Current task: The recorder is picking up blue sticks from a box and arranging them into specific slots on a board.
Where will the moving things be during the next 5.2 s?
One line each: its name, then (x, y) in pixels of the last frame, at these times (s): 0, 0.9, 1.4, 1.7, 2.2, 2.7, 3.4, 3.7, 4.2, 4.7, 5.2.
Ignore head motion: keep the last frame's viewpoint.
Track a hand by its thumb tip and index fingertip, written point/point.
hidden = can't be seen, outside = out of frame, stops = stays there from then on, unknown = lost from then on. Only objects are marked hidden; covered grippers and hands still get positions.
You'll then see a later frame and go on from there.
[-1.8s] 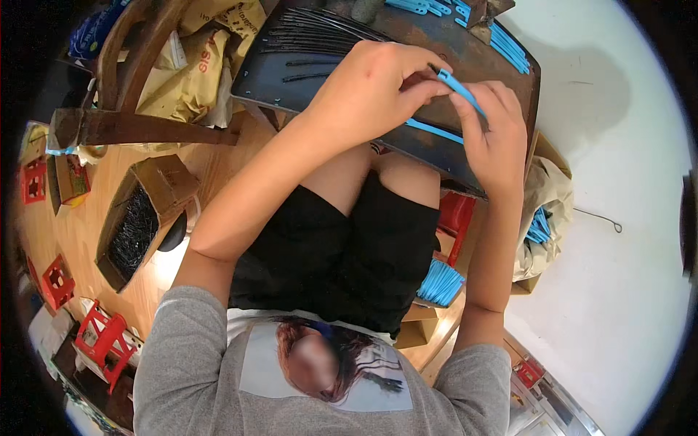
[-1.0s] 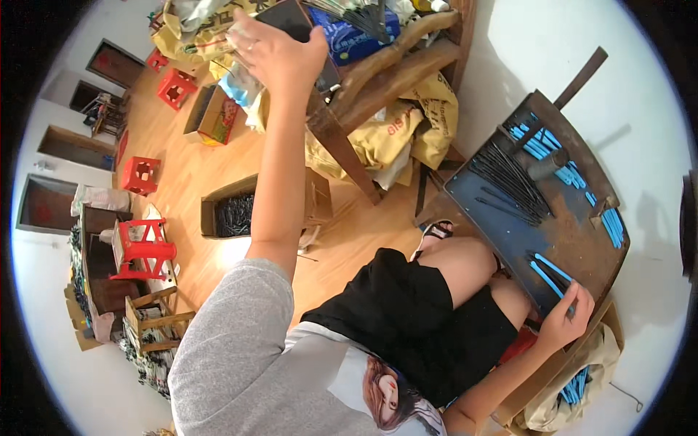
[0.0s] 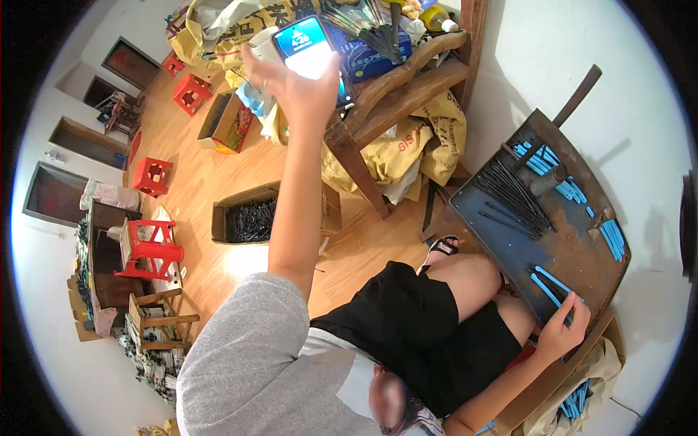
blue plastic stick: hidden hidden hidden hidden hidden hidden (610, 235) (609, 256) (643, 296) (610, 246) (618, 247)
thin black stick: hidden hidden hidden hidden hidden hidden hidden (518, 223) (579, 215) (589, 214) (601, 223)
left hand: (332, 62)/(251, 56) (458, 226)/(466, 228) (459, 231)/(466, 234) (455, 234)/(460, 238) (461, 233)/(468, 236) (464, 229)/(473, 230) (495, 229)/(511, 229) (494, 229)/(512, 229) (570, 232)/(578, 227) (581, 229)/(590, 225) (591, 245)/(598, 237)
right hand: (578, 305)/(579, 303) (589, 313)/(590, 313) (593, 303)/(594, 303) (595, 302)/(596, 303) (599, 288)/(598, 291) (594, 288)/(595, 288) (614, 253)/(616, 236) (616, 280)/(615, 263) (657, 314)/(669, 296) (601, 260)/(605, 249) (615, 255)/(616, 246)

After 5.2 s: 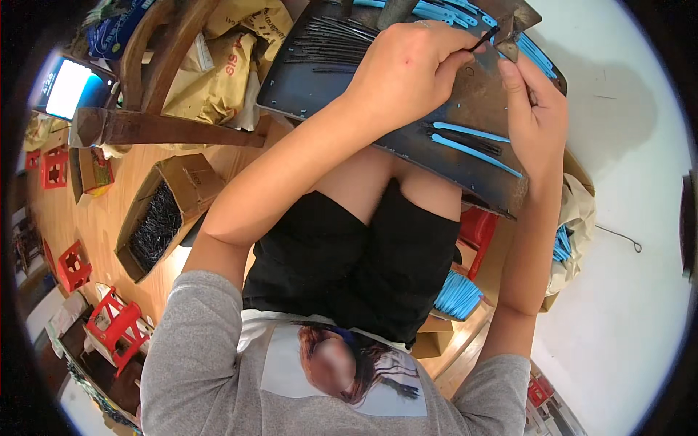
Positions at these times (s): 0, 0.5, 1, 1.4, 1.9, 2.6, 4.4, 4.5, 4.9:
blue plastic stick: (510, 63) (514, 68) (457, 136) (494, 131) stops
blue plastic stick: hidden hidden hidden hidden (519, 50) (497, 50) (521, 63) (515, 59) (476, 91)
thin black stick: (478, 45) (482, 46) (486, 89) (486, 124) (486, 124) (486, 124) (486, 124) (486, 124) hidden
thin black stick: hidden hidden hidden (385, 82) (423, 44) (469, 39) (487, 42) (485, 44) (446, 82)
left hand: (473, 70)/(480, 59) (480, 69)/(481, 64) (381, 112)/(391, 102) (353, 99)/(370, 88) (408, 60)/(420, 47) (472, 64)/(472, 50) (485, 71)/(484, 61) (484, 73)/(483, 62) (443, 95)/(450, 83)
right hand: (510, 72)/(508, 62) (513, 74)/(509, 59) (465, 150)/(461, 127) (511, 59)/(507, 39) (513, 58)/(506, 32) (497, 66)/(495, 52) (518, 72)/(515, 59) (514, 73)/(511, 59) (474, 103)/(476, 85)

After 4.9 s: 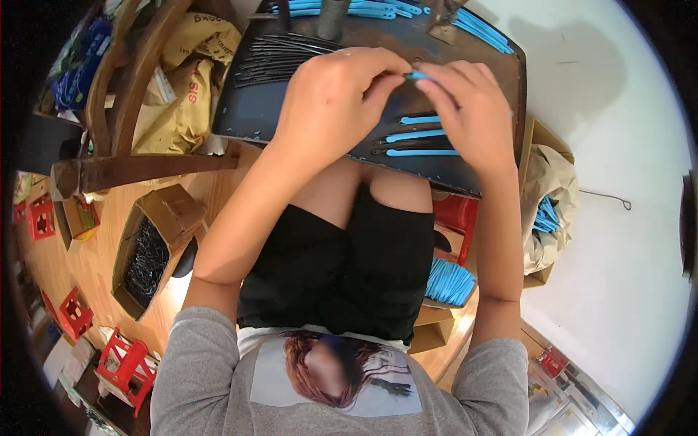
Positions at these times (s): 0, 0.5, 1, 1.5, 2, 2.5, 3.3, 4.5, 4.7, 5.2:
blue plastic stick: (434, 81) (415, 138) (415, 138) (415, 138) (415, 138) (415, 138) (415, 138) hidden hidden hidden
blue plastic stick: hidden hidden (467, 44) (529, 80) (506, 93) (426, 48) (422, 65) (415, 133) stops
thin black stick: (405, 76) (410, 106) (415, 136) (415, 136) (415, 136) hidden hidden hidden hidden hidden
thin black stick: hidden hidden hidden (320, 90) (352, 38) (391, 36) (396, 53) hidden hidden hidden
left hand: (404, 88)/(409, 76) (409, 141)/(419, 122) (387, 136)/(402, 120) (304, 98)/(317, 87) (333, 58)/(345, 46) (393, 54)/(395, 43) (403, 81)/(405, 74) (254, 92)/(269, 78) (291, 49)/(300, 43) (324, 76)/(334, 66)
right hand: (435, 91)/(435, 74) (465, 77)/(466, 60) (483, 57)/(483, 47) (546, 91)/(543, 83) (505, 104)/(500, 89) (424, 65)/(425, 50) (425, 81)/(426, 58) (431, 50)/(431, 48) (462, 70)/(468, 70) (543, 137)/(542, 130)

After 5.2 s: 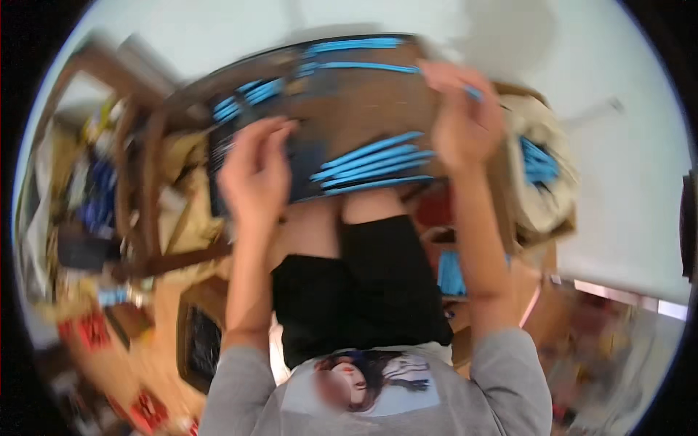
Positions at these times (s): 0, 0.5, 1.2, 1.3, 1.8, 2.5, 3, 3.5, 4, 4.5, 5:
blue plastic stick: (472, 92) (301, 106) (304, 99) (303, 102) (306, 129) (365, 157) stops
blue plastic stick: (369, 66) (369, 66) (369, 66) (369, 66) (369, 66) (377, 64) (465, 49) (360, 92) (400, 104) (376, 74) (337, 101)
thin black stick: (290, 126) (297, 102) (314, 95) (315, 97) (311, 122) hidden hidden hidden hidden hidden hidden
thin black stick: hidden (255, 178) (255, 178) (255, 178) (255, 178) (275, 165) (298, 104) (332, 93) (366, 97) (343, 75) (318, 97)
left hand: (277, 143)/(280, 134) (305, 119)/(305, 110) (321, 114)/(321, 106) (321, 116)/(321, 107) (330, 136)/(329, 131) (274, 172)/(277, 161) (304, 122)/(304, 111) (336, 111)/(338, 101) (369, 119)/(371, 107) (346, 94)/(348, 84) (334, 119)/(332, 110)
right hand: (435, 88)/(432, 84) (331, 114)/(325, 97) (332, 100)/(331, 96) (332, 101)/(330, 97) (331, 128)/(331, 113) (404, 76)/(403, 64) (516, 42)/(495, 36) (365, 105)/(362, 94) (393, 113)/(396, 107) (369, 81)/(372, 75) (335, 110)/(332, 91)

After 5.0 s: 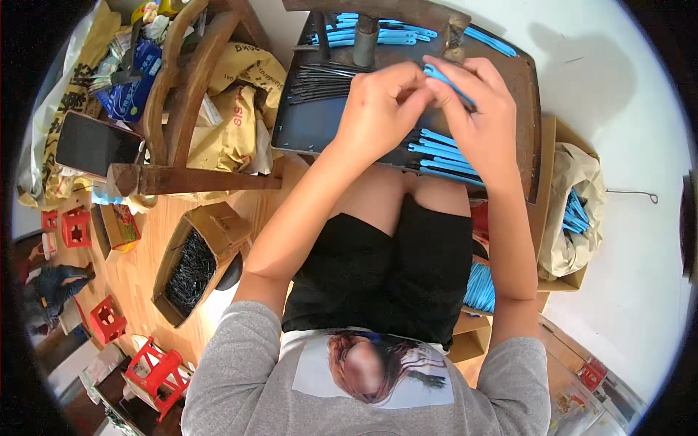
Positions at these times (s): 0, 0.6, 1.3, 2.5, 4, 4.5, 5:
blue plastic stick: (448, 86) (435, 133) (435, 133) (435, 133) hidden hidden hidden
blue plastic stick: hidden hidden (433, 33) (385, 57) (373, 114) (396, 113) (396, 113)
blue plastic stick: hidden hidden hidden hidden hidden (423, 34) (443, 51)
thin black stick: (421, 71) (423, 126) (423, 126) (423, 126) hidden hidden hidden
thin black stick: hidden (360, 94) (367, 51) (373, 47) (365, 112) hidden hidden
left hand: (432, 100)/(433, 91) (350, 118)/(357, 105) (365, 68)/(365, 60) (373, 64)/(374, 56) (353, 113)/(360, 103) (311, 104)/(317, 95) (328, 90)/(338, 82)
right hand: (443, 93)/(445, 74) (470, 56)/(470, 36) (439, 54)/(435, 42) (399, 67)/(403, 52) (392, 119)/(387, 103) (426, 48)/(422, 33) (452, 62)/(447, 47)

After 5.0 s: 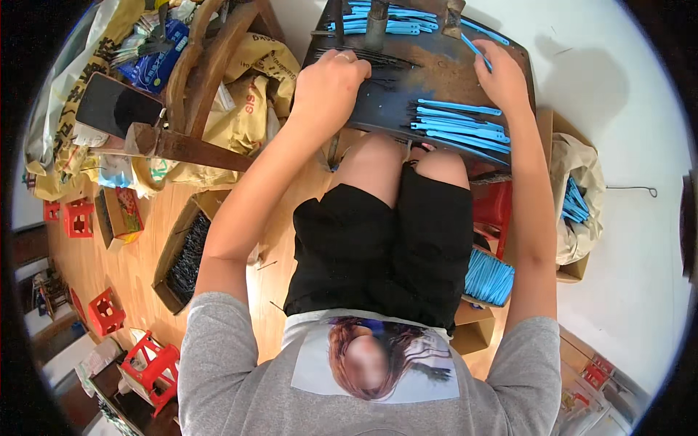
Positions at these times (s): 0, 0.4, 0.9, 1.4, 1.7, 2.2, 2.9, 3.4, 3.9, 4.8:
blue plastic stick: (477, 52) (461, 58) (449, 62) (471, 64) (484, 65) (486, 61) (436, 72) (455, 116) stops
blue plastic stick: (485, 32) (485, 32) (485, 32) (485, 32) (485, 32) (485, 32) (485, 32) hidden hidden (467, 45)
thin black stick: (376, 80) (373, 82) (408, 44) (433, 46) (439, 45) (441, 40) (414, 61) (441, 110) stops
thin black stick: hidden hidden hidden hidden hidden hidden (333, 100) (371, 104) (378, 77) (372, 70)
left hand: (362, 85)/(372, 77) (356, 84)/(365, 76) (406, 64)/(406, 56) (433, 68)/(434, 59) (437, 58)/(439, 48) (440, 62)/(442, 53) (439, 89)/(436, 77) (359, 114)/(370, 102) (362, 93)/(371, 83) (380, 89)/(378, 80)
right hand: (484, 64)/(480, 49) (471, 68)/(467, 56) (462, 81)/(457, 63) (479, 79)/(476, 59) (487, 78)/(483, 56) (492, 82)/(487, 64) (455, 94)/(450, 78) (472, 64)/(468, 44) (473, 48)/(472, 35) (480, 57)/(480, 46)

